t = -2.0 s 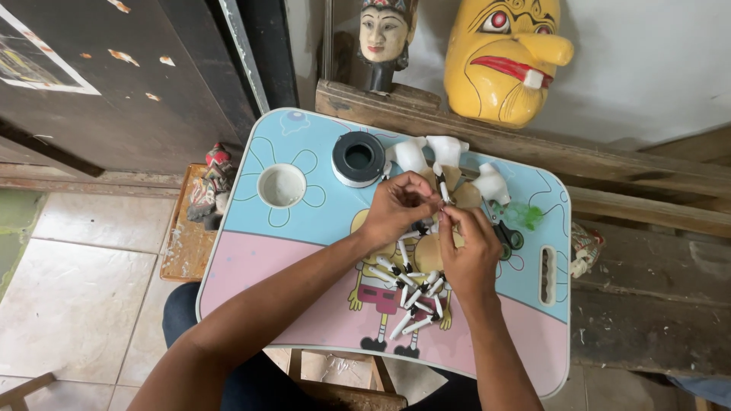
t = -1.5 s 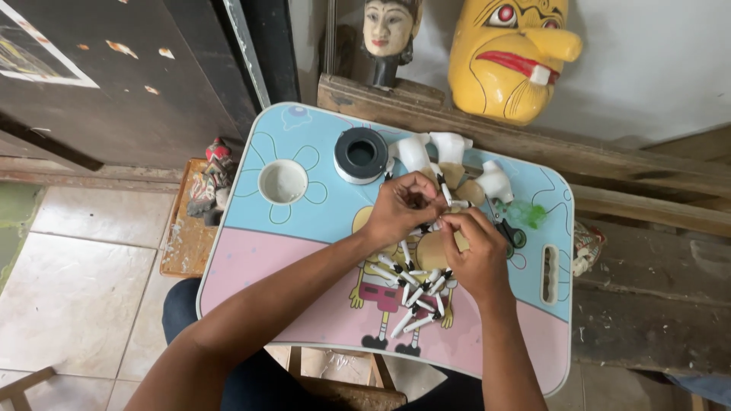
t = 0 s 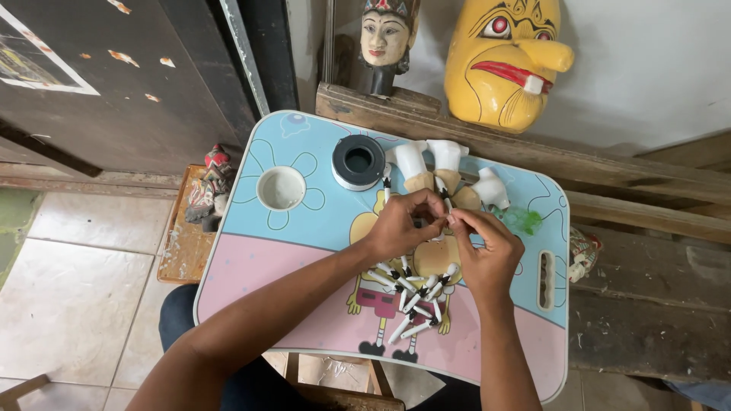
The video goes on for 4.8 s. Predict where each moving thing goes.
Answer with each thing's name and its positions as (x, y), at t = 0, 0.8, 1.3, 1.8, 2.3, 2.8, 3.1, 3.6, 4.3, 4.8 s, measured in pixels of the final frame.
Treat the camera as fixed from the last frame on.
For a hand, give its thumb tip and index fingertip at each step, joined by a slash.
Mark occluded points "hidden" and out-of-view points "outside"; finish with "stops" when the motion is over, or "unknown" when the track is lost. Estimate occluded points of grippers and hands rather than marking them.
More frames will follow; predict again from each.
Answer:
white puppet arm with black band: (444, 196) (445, 191) (440, 189) (442, 194) (441, 192) (444, 197) (442, 194) (443, 199) (448, 213) (445, 212)
white puppet arm with black band: hidden (453, 233) (446, 230) (447, 239) (450, 239) (453, 239) (453, 240) (456, 241) (439, 243) (433, 239)

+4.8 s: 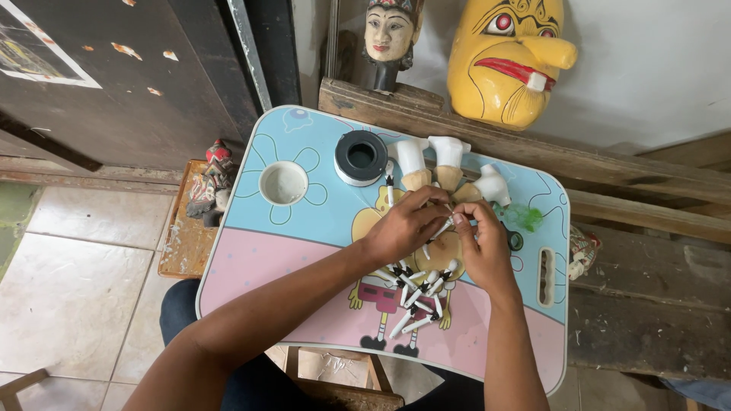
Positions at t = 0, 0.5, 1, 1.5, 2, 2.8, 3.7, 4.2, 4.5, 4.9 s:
white puppet arm with black band: (448, 208) (449, 207) (443, 207) (450, 212) (449, 194) (467, 190) (465, 186) (466, 185) (469, 191) (464, 184)
white puppet arm with black band: (435, 235) (436, 236) (436, 236) (440, 236) (445, 238) (447, 232) (449, 234) (450, 235) (457, 242) (444, 229)
left hand: (446, 214)/(448, 214) (446, 216)/(451, 212) (431, 193)/(433, 195) (430, 190)/(437, 191) (450, 217)/(457, 208) (451, 216)/(458, 210) (448, 212)/(458, 203) (446, 209)/(456, 206) (453, 218)/(454, 220) (446, 209)/(447, 206)
right hand: (458, 214)/(453, 215) (457, 213)/(454, 214) (459, 216)/(459, 215) (463, 218)/(461, 213) (465, 215)/(466, 212) (471, 213)/(476, 212) (468, 213)/(462, 203) (455, 217)/(460, 194) (461, 217)/(466, 197) (457, 210)/(460, 191)

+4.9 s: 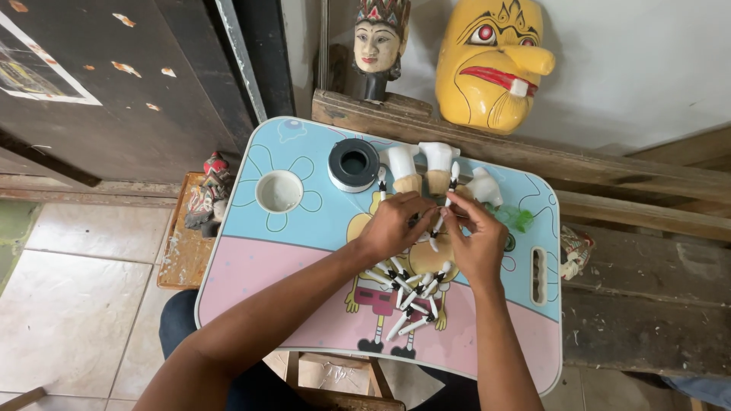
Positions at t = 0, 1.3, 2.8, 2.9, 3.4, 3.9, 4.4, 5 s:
black-handled scissors: (508, 242) (452, 252) (442, 235) (443, 234) (442, 233) (440, 234) (445, 236) (472, 217)
white puppet arm with black band: (452, 187) (445, 210) hidden hidden (439, 190) stops
right hand: (447, 212)/(449, 194) (431, 265)/(434, 261) (433, 242)/(425, 237) (444, 241)/(425, 237) (441, 242)/(426, 236) (427, 245)/(427, 239) (460, 251)/(428, 238) (440, 218)/(457, 213)

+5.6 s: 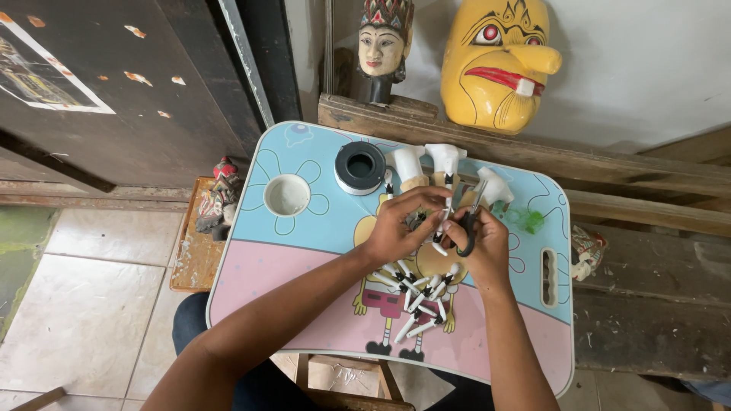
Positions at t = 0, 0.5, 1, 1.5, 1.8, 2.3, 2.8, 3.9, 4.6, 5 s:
black-handled scissors: (471, 217) (477, 218) (477, 214) (481, 217) (483, 241) (470, 239) stops
white puppet arm with black band: (448, 188) (432, 183) (437, 192) (437, 190) (434, 189) (436, 188) (436, 190) (441, 201) (446, 214) (427, 226)
white puppet arm with black band: (439, 235) (421, 222) (423, 220) (425, 218) (427, 216) (425, 230) (422, 233) (421, 242) stops
left hand: (444, 211)/(445, 212) (444, 212)/(443, 212) (460, 256)/(461, 255) (443, 233)/(450, 232) (436, 204)/(440, 197) (441, 208)/(445, 201) (437, 208)/(445, 203) (422, 186)/(430, 181) (422, 186)/(429, 183) (426, 190)/(432, 185)
right hand: (441, 224)/(454, 218) (452, 222)/(467, 212) (451, 225)/(468, 206) (474, 244)/(496, 199) (492, 262)/(484, 234) (461, 217)/(469, 205) (476, 210)/(474, 206) (430, 246)/(425, 235) (455, 215)/(454, 208) (446, 212)/(471, 179)

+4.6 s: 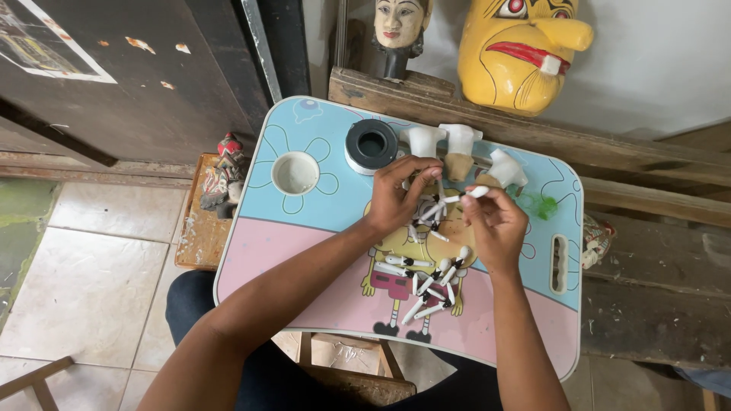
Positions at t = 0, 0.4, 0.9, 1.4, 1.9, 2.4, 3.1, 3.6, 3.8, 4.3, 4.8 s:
white puppet arm with black band: (459, 198) (440, 209) (443, 164) (445, 168) (444, 166) stops
white puppet arm with black band: (392, 269) (392, 269) (392, 269) (392, 269) (392, 269) (397, 269) (463, 209) (456, 196) stops
left hand: (437, 167)/(444, 164) (441, 172)/(447, 166) (452, 188)/(459, 183) (459, 199)/(460, 200) (459, 196)/(461, 193) (450, 185)/(454, 182) (447, 178)/(451, 174) (450, 184)/(452, 181) stops
right hand: (468, 199)/(467, 191) (459, 196)/(487, 162) (457, 195)/(464, 184) (463, 201)/(464, 199) (471, 198)/(469, 199) (398, 282)/(411, 262) (460, 213)/(462, 202) (458, 201)/(464, 187) stops

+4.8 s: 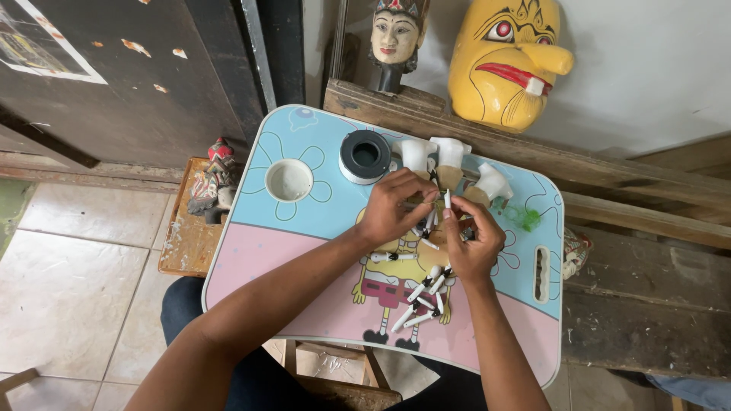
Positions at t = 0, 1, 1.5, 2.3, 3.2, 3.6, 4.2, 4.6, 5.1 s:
white puppet arm with black band: (447, 204) (446, 205) (446, 203) (446, 204) (441, 222) (441, 222) (439, 220) (436, 222) (434, 224)
left hand: (440, 193)/(438, 192) (442, 194)/(440, 194) (443, 196)/(439, 196) (442, 196)/(439, 196) (446, 202)/(453, 194) (445, 204)/(453, 196) (447, 207)/(452, 203) stops
right hand: (448, 209)/(453, 199) (446, 209)/(452, 198) (449, 209)/(451, 197) (448, 208)/(451, 198) (455, 206)/(456, 198) (467, 204)/(460, 204) stops

